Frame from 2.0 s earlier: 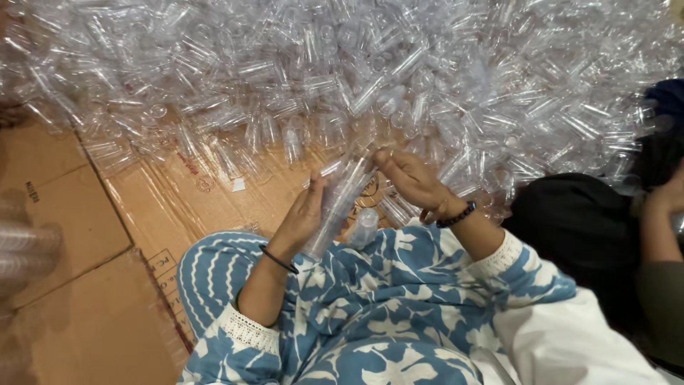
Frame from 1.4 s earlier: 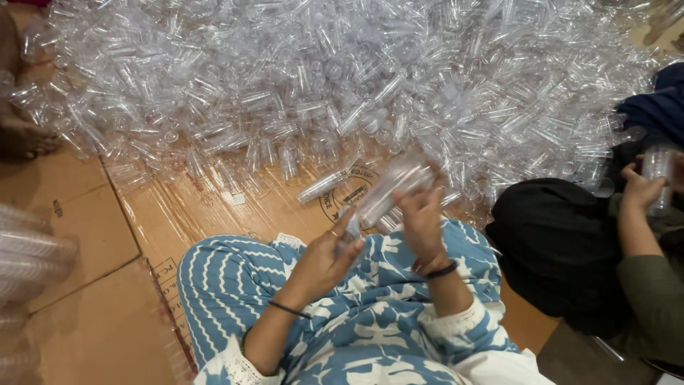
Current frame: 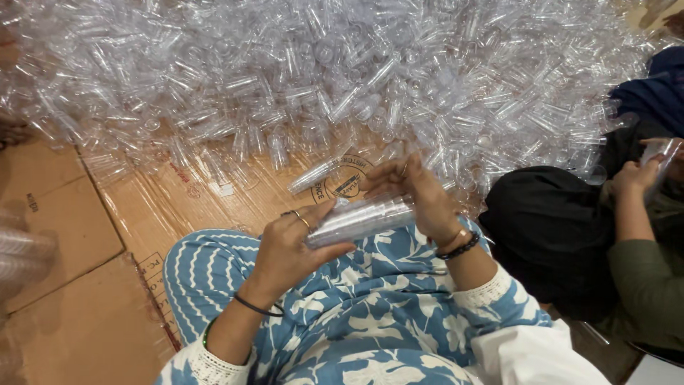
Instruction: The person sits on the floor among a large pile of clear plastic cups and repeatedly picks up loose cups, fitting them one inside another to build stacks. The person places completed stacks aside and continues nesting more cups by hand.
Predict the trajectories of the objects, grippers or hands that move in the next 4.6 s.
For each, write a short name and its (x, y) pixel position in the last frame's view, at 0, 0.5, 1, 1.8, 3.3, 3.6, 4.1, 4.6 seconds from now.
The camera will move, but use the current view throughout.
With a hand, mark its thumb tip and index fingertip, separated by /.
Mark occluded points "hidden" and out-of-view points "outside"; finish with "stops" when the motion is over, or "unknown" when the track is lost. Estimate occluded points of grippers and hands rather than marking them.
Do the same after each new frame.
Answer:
stack of clear plastic cups: (361, 220) (355, 222) (363, 229) (288, 224) hidden hidden hidden hidden
stack of clear plastic cups: (314, 175) (314, 175) (314, 175) (314, 175) (314, 175) (312, 182) (316, 179) (339, 174)
left hand: (351, 250)/(333, 200) (302, 203)/(324, 197) (345, 261)/(336, 215) (318, 273)/(304, 231) (140, 330)/(114, 332) (312, 197)/(305, 173) (314, 199)/(308, 173) (335, 186)/(330, 154)
right hand: (416, 157)/(373, 177) (425, 175)/(393, 182) (423, 164)/(377, 195) (351, 222)/(329, 218) (364, 171)/(364, 163) (330, 182)/(324, 175) (333, 173)/(335, 166) (430, 120)/(406, 134)

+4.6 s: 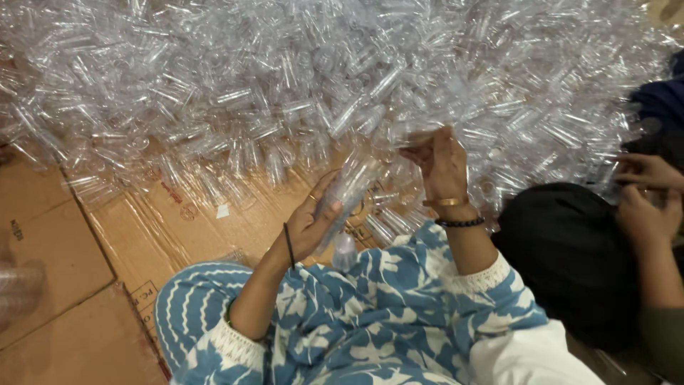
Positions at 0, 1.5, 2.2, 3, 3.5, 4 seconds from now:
stack of clear plastic cups: (344, 201) (377, 242) (352, 264) (280, 229) (267, 240) (276, 248)
left hand: (340, 207)/(335, 172) (368, 277)/(358, 225) (360, 262)/(295, 205) (238, 206)/(310, 191) (235, 221)/(284, 213) (250, 226)/(293, 223)
right hand: (442, 134)/(415, 147) (392, 209)/(409, 185) (366, 277)/(368, 233) (393, 281)/(370, 255) (375, 253)/(382, 202) (338, 251)/(328, 221)

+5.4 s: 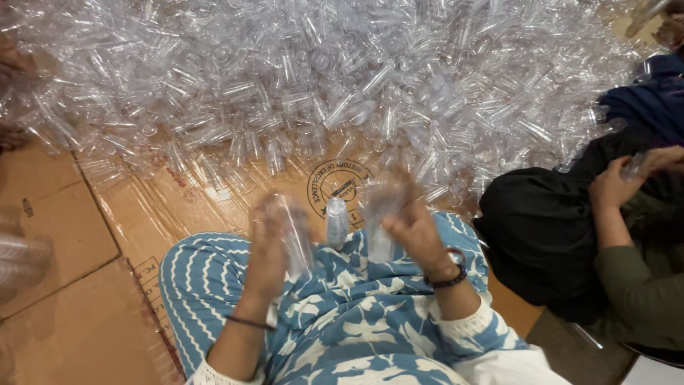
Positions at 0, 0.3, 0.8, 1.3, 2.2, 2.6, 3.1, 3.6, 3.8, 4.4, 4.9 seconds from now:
stack of clear plastic cups: (293, 235) (332, 248) (342, 219) (340, 236) (339, 251) (327, 248) (310, 243) (310, 248) (312, 255) (248, 224) (256, 221)
left hand: (278, 211)/(277, 191) (316, 219)/(298, 182) (333, 252)/(324, 218) (339, 258)/(313, 223) (340, 279)/(323, 233) (308, 277)/(317, 249) (306, 278)/(295, 237) (315, 281)/(301, 233) (314, 288)/(297, 237) (219, 193)/(239, 182) (234, 196)/(244, 194)
right hand: (379, 224)/(394, 168) (338, 272)/(334, 231) (374, 219)/(379, 177) (389, 197)/(364, 207) (389, 204)/(364, 223) (377, 209)/(359, 199) (360, 226)/(353, 204) (354, 231)/(347, 211) (340, 241)/(333, 228) (360, 155)/(365, 147) (342, 161)/(361, 149)

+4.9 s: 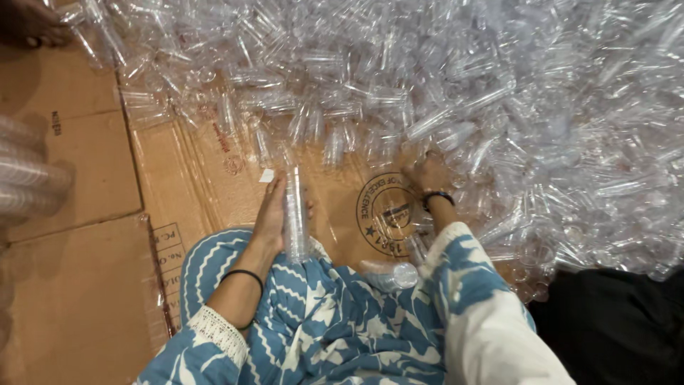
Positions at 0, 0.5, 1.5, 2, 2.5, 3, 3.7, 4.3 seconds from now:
stack of clear plastic cups: (295, 212) (300, 217) (300, 202) (286, 204) (282, 205) (284, 210) (307, 227) (305, 230)
single clear plastic cup: hidden (363, 171) (442, 229) (444, 240) (441, 242) (456, 255) (402, 237) hidden
left hand: (281, 178)/(291, 176) (285, 178)/(301, 190) (285, 158)/(318, 166) (273, 156)/(299, 161) (265, 161)/(286, 155) (270, 162)/(300, 169) (297, 186)/(313, 180) (300, 186)/(322, 191)
right hand: (403, 165)/(427, 156) (370, 181)/(373, 175) (483, 212)/(454, 201) (451, 256)/(464, 226) (468, 258)/(458, 236) (466, 268)/(471, 237) (390, 267)/(387, 233) (422, 169)/(426, 169)

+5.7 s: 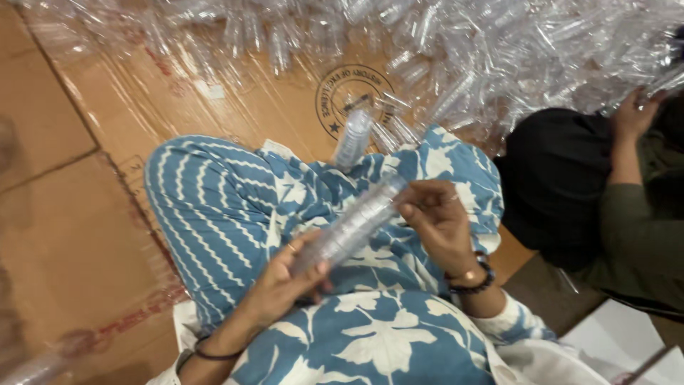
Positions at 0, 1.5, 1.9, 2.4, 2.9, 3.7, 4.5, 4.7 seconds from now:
stack of clear plastic cups: (351, 227) (373, 187) (368, 188) (372, 190) (287, 170) (300, 143) (368, 174) (372, 180)
left hand: (327, 262)/(328, 230) (336, 192)/(348, 191) (343, 196)/(344, 183) (347, 207)/(350, 190) (286, 188)/(294, 174) (302, 168)/(282, 134) (357, 212)/(348, 153) (365, 217)/(355, 152)
right hand: (407, 208)/(413, 183) (399, 188)/(435, 147) (391, 195)/(437, 161) (385, 204)/(436, 155) (425, 95)/(429, 84) (451, 92)/(446, 92) (393, 181)/(408, 124) (389, 184)/(409, 128)

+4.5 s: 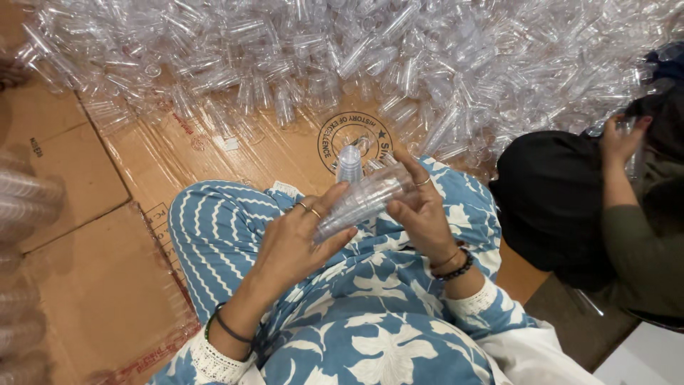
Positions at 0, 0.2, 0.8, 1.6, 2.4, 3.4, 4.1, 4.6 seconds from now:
stack of clear plastic cups: (363, 201) (367, 206) (300, 195) (351, 187) (346, 211) (353, 221) (336, 226) (334, 208)
left hand: (355, 236)/(343, 183) (363, 240)/(349, 182) (264, 171)/(288, 148) (338, 229)/(321, 191) (285, 202)/(312, 192) (358, 244)/(344, 197) (339, 232)/(327, 194) (338, 230)/(319, 185)
right hand: (387, 206)/(396, 156) (382, 208)/(397, 159) (388, 233)/(387, 185) (397, 176)/(393, 146) (413, 177)/(392, 175) (366, 206)/(361, 170) (353, 215)/(356, 197) (346, 204)/(357, 197)

